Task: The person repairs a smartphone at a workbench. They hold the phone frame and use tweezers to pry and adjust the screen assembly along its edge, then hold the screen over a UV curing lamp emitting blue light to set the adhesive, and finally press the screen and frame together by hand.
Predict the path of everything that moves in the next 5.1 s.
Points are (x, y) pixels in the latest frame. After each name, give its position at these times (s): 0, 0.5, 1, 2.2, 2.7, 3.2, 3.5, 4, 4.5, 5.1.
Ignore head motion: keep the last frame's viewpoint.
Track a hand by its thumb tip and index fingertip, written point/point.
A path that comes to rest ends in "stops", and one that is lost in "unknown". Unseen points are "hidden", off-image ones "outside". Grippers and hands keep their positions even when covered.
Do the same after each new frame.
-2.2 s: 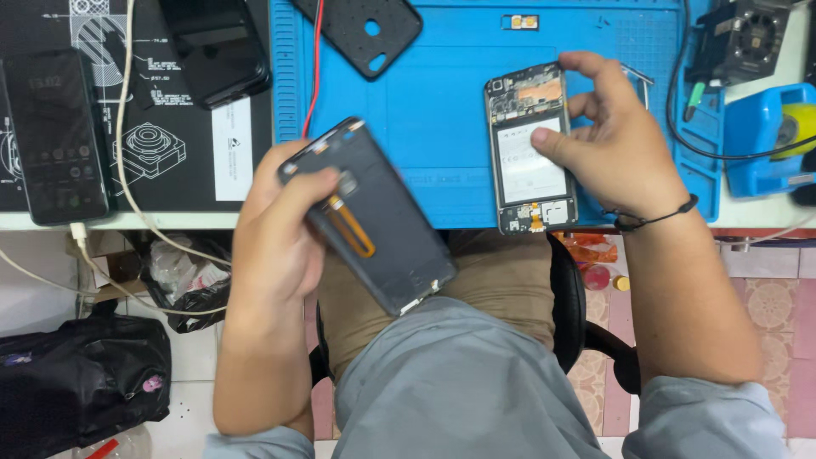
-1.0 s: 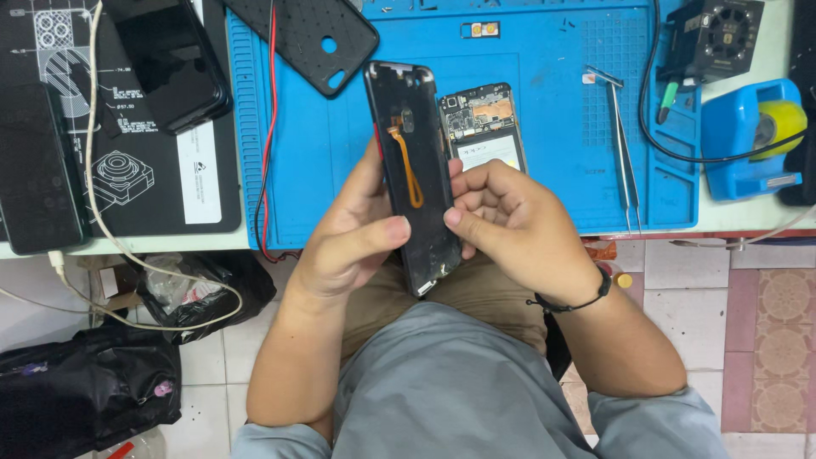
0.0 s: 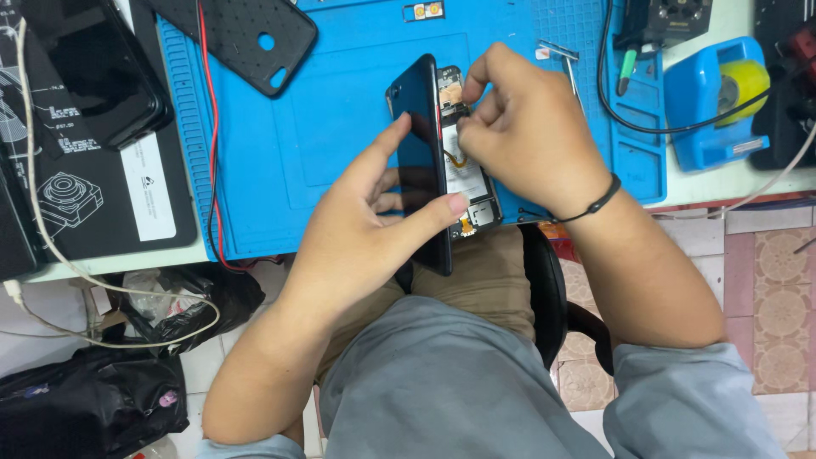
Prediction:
left hand: (457, 208)/(404, 120) (469, 201)/(416, 127) (470, 206)/(418, 127) (466, 208)/(406, 125) (459, 209)/(405, 122) (455, 211)/(404, 126) (452, 215)/(399, 125) (454, 219)/(401, 129) (457, 219)/(401, 128) (462, 209)/(397, 114)
right hand: (466, 123)/(474, 96) (460, 125)/(473, 95) (467, 121)/(463, 108) (462, 138)/(464, 110) (456, 139)/(458, 111) (456, 141)/(460, 117) (455, 142)/(466, 123) (458, 146)/(474, 127) (464, 150)/(480, 135) (488, 138)/(475, 93)

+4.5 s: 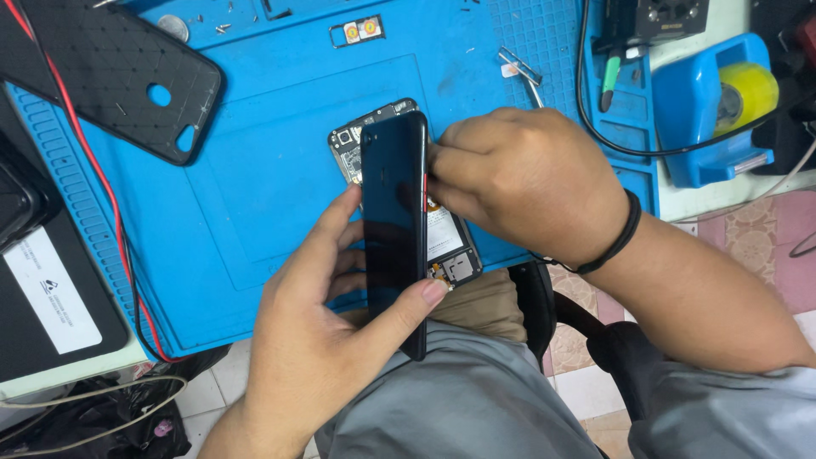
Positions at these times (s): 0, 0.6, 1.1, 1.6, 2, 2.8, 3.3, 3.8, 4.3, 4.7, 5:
black phone back cover: (395, 232) (395, 228) (379, 226) (347, 243) (351, 253) (367, 281) (323, 276) (362, 350) (417, 334) (403, 335) (418, 353)
smartphone body with screen: (431, 207) (431, 207) (416, 204) (401, 222) (379, 256) (383, 285) (359, 269) (408, 356) (425, 385) (432, 355) (437, 378)
left hand: (436, 292)/(357, 184) (441, 282)/(349, 170) (391, 279)/(321, 176) (361, 300)/(313, 191) (378, 319)/(324, 210) (417, 371)/(348, 254) (389, 321)/(344, 222) (398, 389)/(405, 301) (406, 351)/(416, 323) (418, 357)/(421, 329) (435, 378)/(430, 339)
right hand: (434, 194)/(450, 177) (460, 182)/(439, 132) (427, 233)/(417, 185) (421, 262)/(421, 218) (391, 299)/(388, 219) (408, 352)/(387, 252) (386, 310)/(374, 260) (443, 298)/(428, 277) (445, 343)/(443, 322) (471, 348)/(463, 311) (459, 352)/(453, 327)

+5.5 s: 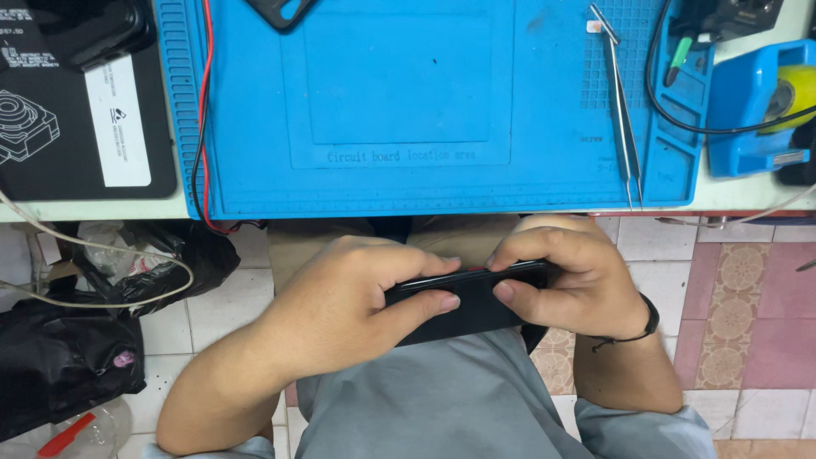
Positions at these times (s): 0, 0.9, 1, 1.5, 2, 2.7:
left hand: (450, 307)/(456, 273) (458, 310)/(462, 274) (458, 313)/(462, 276) (464, 312)/(452, 291) stops
right hand: (500, 289)/(504, 265) (504, 292)/(517, 271) (504, 292)/(518, 271) (489, 315)/(496, 275) (489, 311)/(498, 279) (484, 307)/(501, 281)

